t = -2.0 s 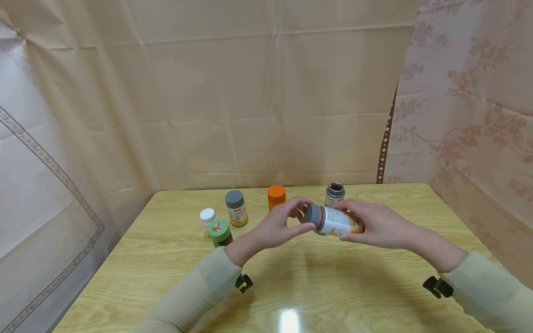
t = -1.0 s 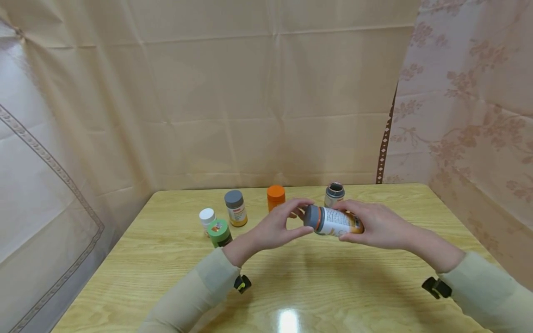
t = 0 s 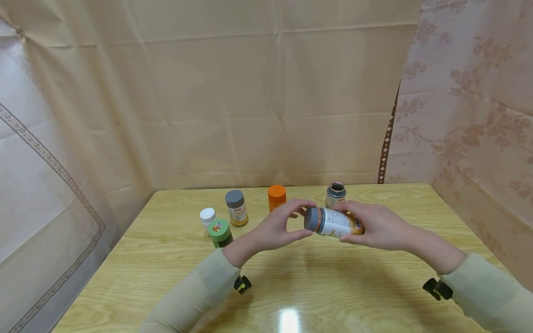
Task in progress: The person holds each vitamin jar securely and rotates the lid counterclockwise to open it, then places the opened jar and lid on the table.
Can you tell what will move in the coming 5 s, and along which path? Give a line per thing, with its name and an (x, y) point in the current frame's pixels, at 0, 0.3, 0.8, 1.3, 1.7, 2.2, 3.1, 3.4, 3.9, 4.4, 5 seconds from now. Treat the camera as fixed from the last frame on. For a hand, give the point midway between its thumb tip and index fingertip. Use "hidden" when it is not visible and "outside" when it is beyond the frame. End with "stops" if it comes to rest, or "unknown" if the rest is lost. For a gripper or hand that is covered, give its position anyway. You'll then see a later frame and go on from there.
amber vitamin jar with white label and gray neck: (341, 224) (341, 224) (341, 224) (342, 225) (342, 224) (342, 224) (343, 225) (346, 223) (354, 220) (371, 214) (385, 208)
gray lid with orange rim: (313, 219) (313, 218) (313, 218) (314, 220) (313, 219) (314, 219) (312, 218) (310, 216) (308, 212) (314, 213) (327, 216)
left hand: (315, 219) (315, 217) (314, 215) (314, 220) (315, 217) (314, 217) (316, 217) (314, 216) (313, 211) (319, 214) (333, 216)
right hand: (336, 225) (336, 225) (336, 225) (337, 225) (337, 225) (337, 226) (339, 225) (342, 224) (352, 222) (371, 216) (384, 211)

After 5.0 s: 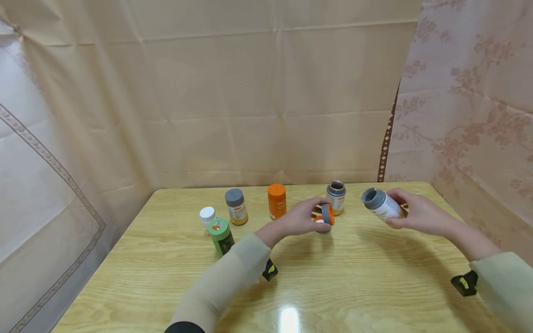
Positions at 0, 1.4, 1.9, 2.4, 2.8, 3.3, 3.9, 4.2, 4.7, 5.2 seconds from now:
gray lid with orange rim: (327, 215) (356, 234) (357, 237) stops
left hand: (332, 215) (359, 236) (359, 239) (358, 237) (349, 230) (320, 224) (281, 200) (274, 194) (277, 198) (278, 200)
right hand: (384, 210) (382, 215) (381, 216) (382, 215) (388, 213) (389, 198) (368, 196) (358, 202) (338, 217) (329, 222)

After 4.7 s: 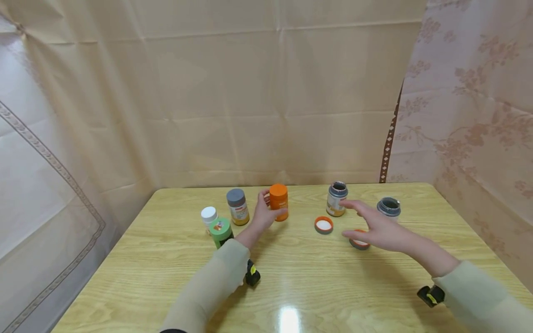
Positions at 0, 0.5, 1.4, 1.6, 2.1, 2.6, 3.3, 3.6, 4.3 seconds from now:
orange vitamin jar: (279, 206) (279, 206) (280, 211) (281, 215) (281, 224) (287, 227) (288, 234) stops
orange lid: (278, 191) (278, 191) (288, 198) (291, 204) (297, 217) (307, 222) (308, 228) stops
left hand: (278, 199) (279, 200) (284, 206) (286, 212) (286, 225) (293, 229) (294, 237) stops
right hand: (341, 217) (332, 222) (322, 214) (318, 213) (311, 217) (307, 221) (308, 227) (308, 228) (304, 222)

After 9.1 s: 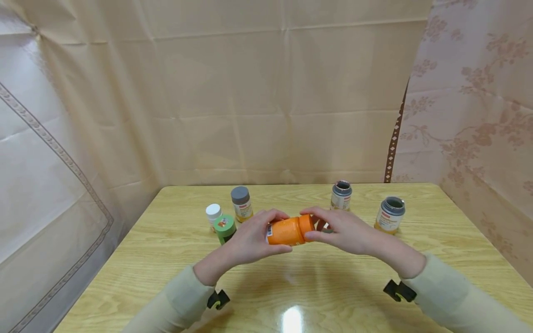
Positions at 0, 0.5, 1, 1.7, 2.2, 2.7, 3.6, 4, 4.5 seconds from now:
orange vitamin jar: (286, 231) (285, 230) (284, 230) (283, 230) (285, 229) (286, 231) (284, 226) (280, 221) (279, 207)
orange lid: (307, 228) (307, 226) (305, 225) (306, 226) (308, 226) (309, 228) (313, 221) (315, 215) (316, 204)
left hand: (291, 235) (290, 233) (289, 233) (289, 233) (289, 232) (291, 234) (287, 230) (282, 223) (280, 208)
right hand: (303, 225) (304, 227) (303, 222) (303, 228) (306, 228) (304, 223) (309, 224) (313, 217) (314, 206)

